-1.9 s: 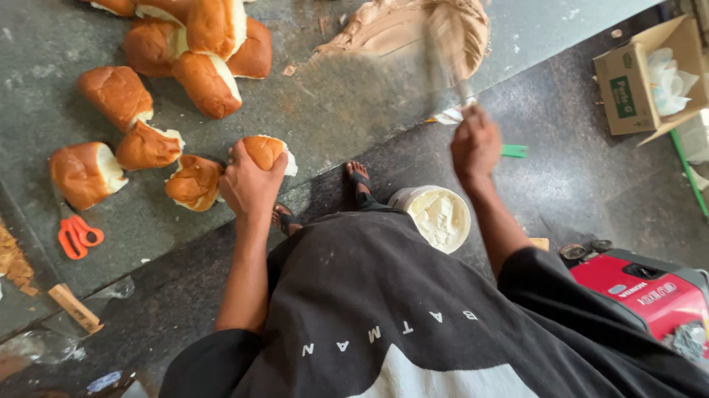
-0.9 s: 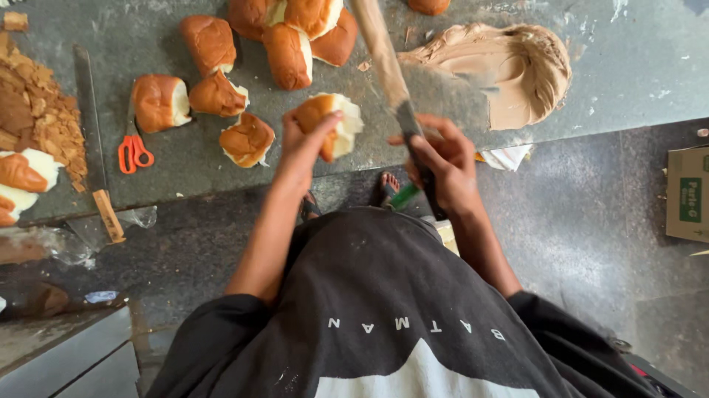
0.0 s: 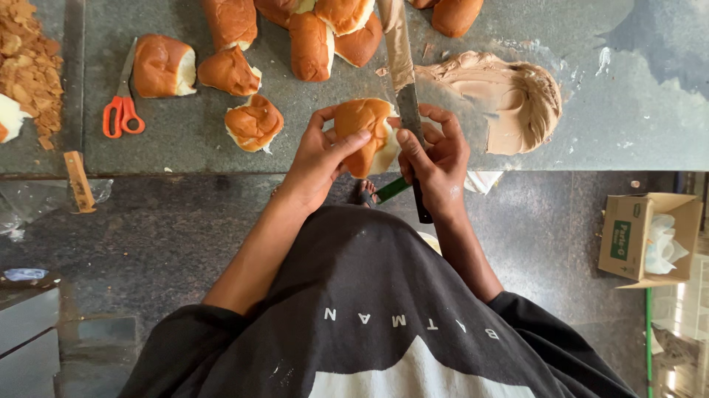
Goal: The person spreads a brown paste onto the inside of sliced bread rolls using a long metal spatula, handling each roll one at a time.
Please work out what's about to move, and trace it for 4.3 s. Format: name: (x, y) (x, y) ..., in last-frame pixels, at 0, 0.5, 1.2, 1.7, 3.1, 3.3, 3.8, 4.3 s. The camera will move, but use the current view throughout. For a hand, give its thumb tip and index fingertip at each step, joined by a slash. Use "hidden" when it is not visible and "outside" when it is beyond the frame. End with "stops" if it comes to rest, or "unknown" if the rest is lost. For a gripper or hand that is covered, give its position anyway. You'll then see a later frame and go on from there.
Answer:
long metal spatula with green-handled knife: (404, 88) (497, 98) (448, 102) (434, 89) (408, 92) (402, 95) (430, 93) (406, 87)
bread roll: (364, 135) (340, 114) (325, 127) (293, 121) (383, 154) (384, 160) (363, 128) (362, 124)
left hand: (361, 134)/(346, 110) (360, 133)/(331, 88) (299, 100)/(310, 91) (263, 106)/(277, 91) (376, 144)/(375, 123) (384, 176)/(379, 124) (365, 136)/(356, 103) (358, 115)/(347, 95)
right hand: (403, 133)/(417, 110) (485, 143)/(494, 130) (446, 139)/(454, 126) (447, 140)/(453, 120) (407, 173)/(412, 124) (406, 176)/(407, 126) (425, 149)/(435, 111) (395, 169)/(426, 129)

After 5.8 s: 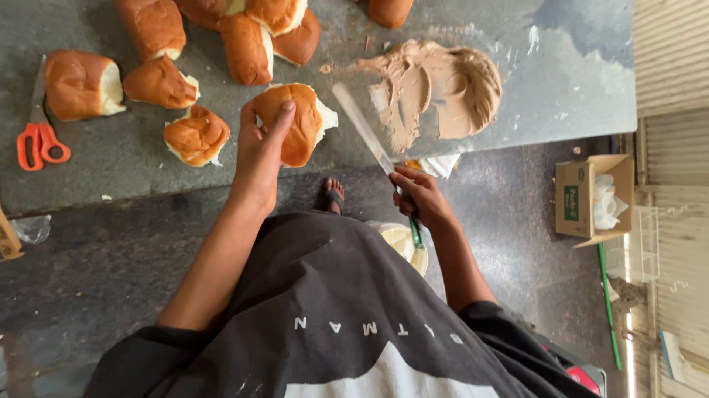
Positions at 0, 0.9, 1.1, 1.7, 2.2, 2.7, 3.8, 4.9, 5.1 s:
long metal spatula with green-handled knife: (380, 155) (318, 103) (310, 97) (324, 88) (317, 105) (325, 104) (392, 89) (477, 142) (459, 148)
bread roll: (294, 122) (284, 119) (283, 121) (298, 109) (275, 86) (308, 91) (310, 104) (314, 119) (329, 116)
left hand: (288, 108)/(278, 94) (267, 110)/(263, 86) (267, 109)/(267, 88) (285, 100)/(277, 70) (257, 78)/(255, 47) (280, 90)/(283, 58) (263, 112)/(296, 87) (263, 114)/(298, 95) (277, 106)/(317, 89)
right hand: (398, 175)/(393, 170) (351, 167)/(359, 151) (347, 166)/(355, 152) (364, 166)/(369, 156) (354, 177)/(361, 169) (355, 170)/(367, 174) (375, 155)/(393, 170) (472, 184)/(482, 165) (456, 182)/(464, 166)

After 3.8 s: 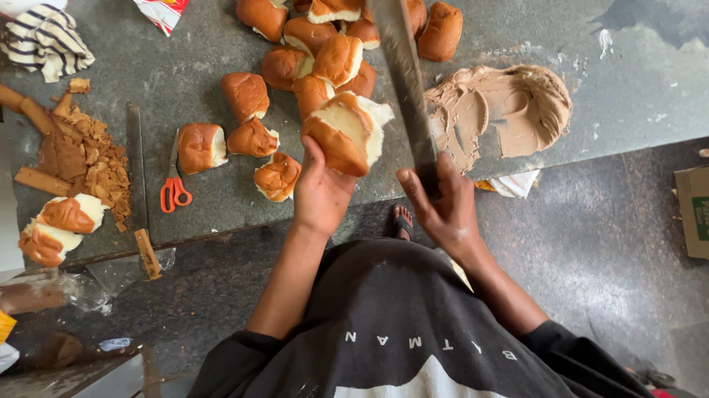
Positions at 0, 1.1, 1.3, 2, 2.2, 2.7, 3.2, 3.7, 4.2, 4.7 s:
long metal spatula with green-handled knife: (413, 111) (528, 152) (511, 161) (434, 134) (397, 148) (446, 190) (453, 163) (476, 149) (484, 166) (474, 171)
bread roll: (345, 133) (349, 145) (361, 141) (351, 142) (351, 143) (312, 131) (345, 152) (360, 155) (347, 146) (341, 141)
left hand: (304, 143)/(333, 120) (304, 145)/(336, 126) (314, 137)/(351, 119) (305, 146)/(340, 124) (307, 145)/(343, 122) (269, 139)/(301, 114) (301, 147)/(338, 132) (317, 150)/(349, 138) (307, 144)/(334, 128) (295, 135)/(328, 120)
right hand: (403, 171)/(423, 184) (526, 197)/(537, 176) (510, 196)/(518, 179) (454, 200)/(452, 173) (425, 201)/(423, 175) (473, 221)/(466, 207) (492, 177)/(484, 173) (520, 166)/(493, 160) (525, 190)/(501, 181) (517, 188)/(485, 182)

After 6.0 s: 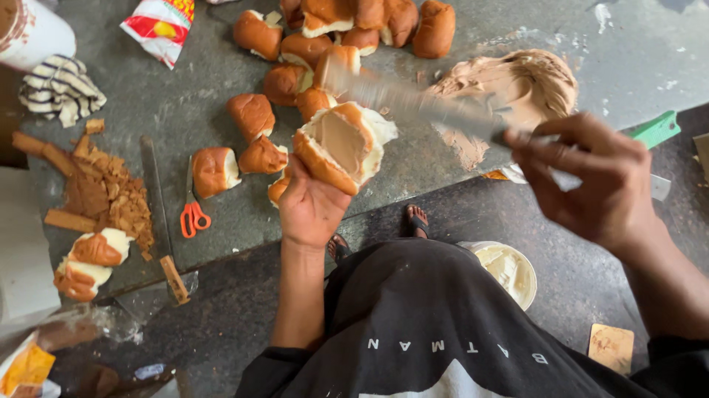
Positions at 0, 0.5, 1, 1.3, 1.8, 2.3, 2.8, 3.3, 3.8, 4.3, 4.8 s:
long metal spatula with green-handled knife: (476, 125) (479, 153) (493, 139) (485, 168) (492, 159) (516, 66) (376, 114) (397, 107) (386, 92) (342, 116) (332, 99)
bread roll: (341, 146) (350, 148) (377, 157) (360, 148) (352, 149) (372, 161) (388, 176) (381, 174) (266, 191) (159, 146) (169, 126)
bread roll: (215, 171) (215, 171) (215, 171) (215, 171) (215, 171) (215, 171) (215, 171) (215, 171) (215, 171) (215, 171) (87, 205)
left hand: (290, 160)/(318, 130) (313, 165)/(327, 133) (328, 159)/(362, 141) (316, 155)/(339, 135) (307, 157)/(328, 134) (327, 162)/(352, 144) (356, 162)/(377, 144) (355, 156)/(369, 151) (249, 177)/(249, 173) (163, 144)/(152, 150) (191, 197)/(179, 200)
right hand: (519, 151)/(511, 141) (522, 166)/(503, 161) (568, 151)/(518, 145) (544, 183)/(507, 176) (551, 174)/(518, 165) (572, 107)/(563, 91) (417, 169)/(412, 139) (425, 170)/(422, 143) (408, 149)/(407, 121) (351, 166)/(358, 142) (350, 153)/(355, 126)

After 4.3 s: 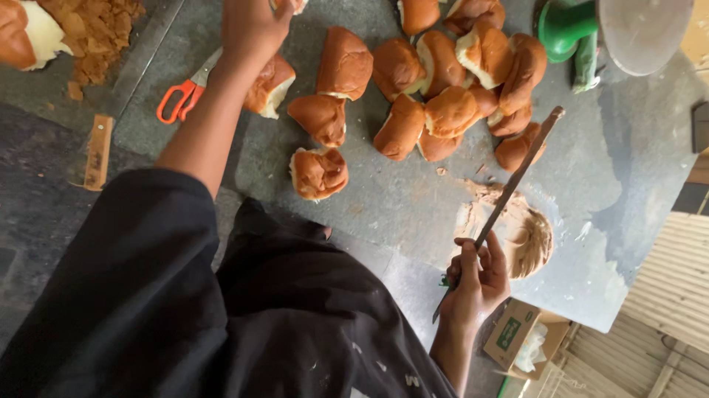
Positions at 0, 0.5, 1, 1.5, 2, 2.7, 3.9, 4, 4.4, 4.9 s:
long metal spatula with green-handled knife: (502, 201) (516, 188) (516, 205) (585, 276) (539, 291) (508, 283) (568, 318) (550, 327) (562, 330) (542, 314)
bread roll: (286, 4) (323, 4) stops
bread roll: (269, 86) (273, 85) (411, 168) (512, 280) (464, 246) (463, 227) (487, 236) (487, 231) (473, 240) (463, 236)
left hand: (290, 5)/outside (279, 97)/(257, 82) (409, 185)/(400, 152) (518, 295)/(532, 249) (477, 247)/(481, 227) (472, 228)/(479, 206) (505, 249)/(514, 206) (506, 242)/(513, 200) (488, 249)/(495, 211) (477, 243)/(486, 206)
right hand: (470, 244)/(487, 228) (485, 240)/(505, 221) (492, 266)/(513, 245) (546, 315)/(570, 290) (521, 310)/(534, 298) (505, 319)/(497, 294) (577, 342)/(572, 328) (564, 346)/(559, 333) (566, 351)/(566, 338) (546, 338)/(538, 322)

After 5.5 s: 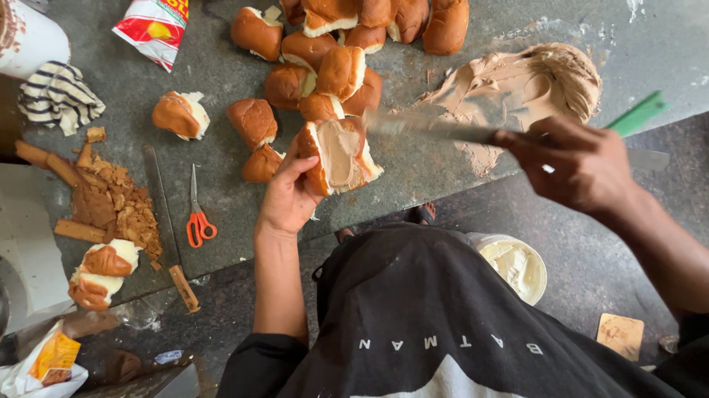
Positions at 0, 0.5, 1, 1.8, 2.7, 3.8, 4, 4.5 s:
long metal spatula with green-handled knife: (487, 135) (446, 164) (440, 141) (437, 180) (414, 113) (402, 98) (435, 95) (470, 102)
bread roll: (337, 155) (323, 141) (320, 146) (310, 133) (390, 171) (205, 172) (188, 169) (188, 169)
left hand: (310, 159)/(318, 122) (303, 147)/(305, 114) (291, 146)/(302, 126) (277, 135)/(288, 115) (349, 161)/(373, 142) (192, 176)/(176, 178) (246, 169)/(213, 174) (266, 161)/(236, 154)
right hand: (510, 147)/(497, 143) (470, 174)/(453, 166) (473, 145)/(459, 142) (465, 191)/(450, 182) (435, 165)/(436, 126) (408, 141)/(410, 119) (434, 141)/(439, 118) (467, 146)/(474, 125)

